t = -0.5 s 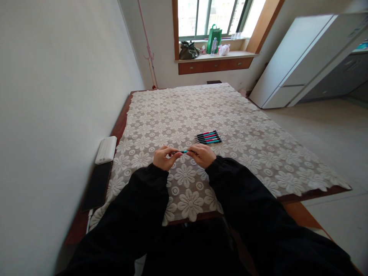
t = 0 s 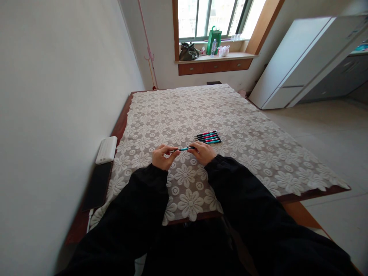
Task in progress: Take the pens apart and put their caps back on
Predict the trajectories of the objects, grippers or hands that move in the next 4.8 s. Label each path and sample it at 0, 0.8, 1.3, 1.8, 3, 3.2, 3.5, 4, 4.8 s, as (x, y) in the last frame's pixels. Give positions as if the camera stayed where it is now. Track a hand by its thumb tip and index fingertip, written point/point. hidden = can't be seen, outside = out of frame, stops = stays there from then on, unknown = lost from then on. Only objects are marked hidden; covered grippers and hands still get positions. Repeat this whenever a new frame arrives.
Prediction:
teal and black pen: (185, 150) (195, 143) (206, 130) hidden hidden hidden (206, 131) hidden hidden
bunch of pens: (209, 138) (209, 138) (209, 138) (209, 138) (209, 138) (209, 138) (209, 138) (209, 138) (197, 136)
left hand: (180, 151)/(177, 148) (179, 151)/(179, 146) (182, 154)/(183, 153) (182, 154)/(184, 153) (183, 155)/(183, 155) (181, 155)/(182, 155) (178, 156)/(178, 156) (179, 157)/(178, 156) (181, 158)/(181, 158)
right hand: (187, 149)/(188, 148) (196, 144)/(192, 143) (208, 130)/(204, 129) (203, 132)/(201, 132) (197, 138)/(195, 131) (194, 137)/(194, 137) (184, 159)/(191, 163) (203, 146)/(195, 131) (199, 143)/(193, 138)

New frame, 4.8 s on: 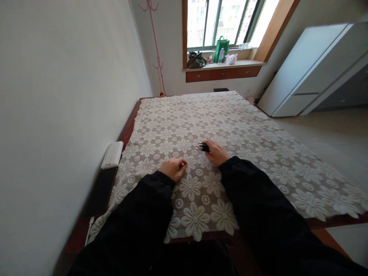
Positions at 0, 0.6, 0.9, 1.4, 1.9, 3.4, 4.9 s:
bunch of pens: (206, 147) (188, 167) (190, 168) (189, 167) (190, 169) (157, 147) (152, 156)
pink pen barrel: hidden hidden hidden hidden hidden (208, 150) (198, 157)
black pen grip section: hidden hidden hidden hidden hidden (207, 160) (193, 155)
left hand: (186, 167)/(186, 167) (193, 177)/(194, 168) (191, 176)/(195, 167) (194, 174)/(195, 164) (193, 177)/(196, 167) (160, 147)/(158, 145) (156, 164)/(163, 146)
right hand: (206, 152)/(200, 146) (183, 176)/(181, 152) (184, 177)/(182, 151) (190, 167)/(183, 150) (187, 174)/(180, 161) (208, 141)/(203, 142) (194, 157)/(188, 155)

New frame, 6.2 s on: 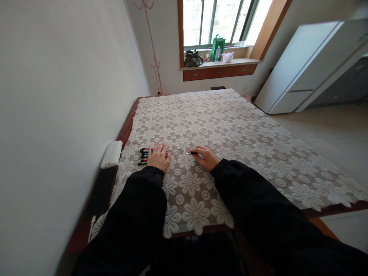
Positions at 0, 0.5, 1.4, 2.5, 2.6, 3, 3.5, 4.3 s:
left hand: (169, 153)/(168, 144) (168, 155)/(166, 144) (168, 154)/(161, 144) (169, 154)/(162, 143) (171, 155)/(167, 143) (188, 163)/(186, 146) stops

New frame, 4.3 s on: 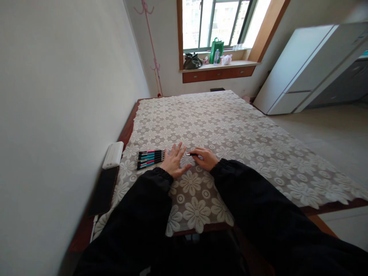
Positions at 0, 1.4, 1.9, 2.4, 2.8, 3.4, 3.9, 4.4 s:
pink pen barrel: (196, 155) (197, 150) (190, 154) (190, 160) stops
black pen grip section: (192, 154) (201, 143) (181, 155) (183, 160) stops
left hand: (190, 166)/(187, 147) (155, 165)/(162, 146) (181, 159)/(181, 154) (181, 161)/(181, 160) (181, 161)/(180, 165) (181, 158)/(179, 167) stops
right hand: (193, 156)/(187, 155) (196, 149)/(195, 147) (192, 155)/(187, 154) (193, 161)/(193, 163) (194, 162)/(192, 164) (190, 160)/(191, 161) (189, 160)/(190, 156) (190, 158)/(190, 159)

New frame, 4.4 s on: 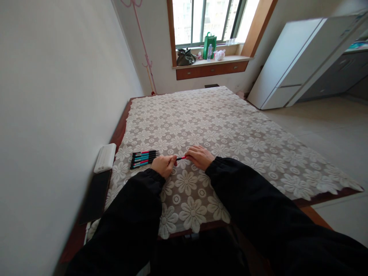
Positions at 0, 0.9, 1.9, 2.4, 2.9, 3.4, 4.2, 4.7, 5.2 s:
pink pen barrel: (185, 157) (192, 153) (192, 152) (191, 152) (191, 152) (191, 151) (191, 151) (193, 150) (193, 148)
black pen grip section: (178, 159) (174, 153) (171, 156) (169, 158) (178, 162) stops
left hand: (176, 156)/(175, 166) (173, 154)/(172, 153) (167, 158)/(173, 155) (166, 160)/(170, 158) (173, 164)/(177, 159) (173, 165)/(177, 160) (172, 160)/(175, 159) (174, 163)/(177, 161) (175, 161)/(177, 160)
right hand: (186, 157)/(186, 158) (191, 152)/(187, 144) (193, 153)/(192, 154) (193, 150)/(192, 152) (191, 155)/(190, 155) (194, 154)/(190, 154) (192, 149)/(189, 150) (194, 147)/(191, 148) (195, 148)/(191, 147)

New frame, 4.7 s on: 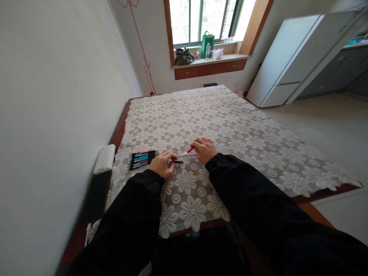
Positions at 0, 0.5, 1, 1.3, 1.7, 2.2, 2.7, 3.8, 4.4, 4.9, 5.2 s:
right hand: (193, 146)/(190, 148) (194, 147)/(190, 146) (193, 148)/(189, 148) (189, 154)/(188, 153) (192, 148)/(189, 149) (192, 148)/(188, 150) (187, 153)/(182, 154) (189, 153)/(188, 154) (189, 151)/(188, 153) (190, 153)/(188, 154) (187, 155)/(187, 156)

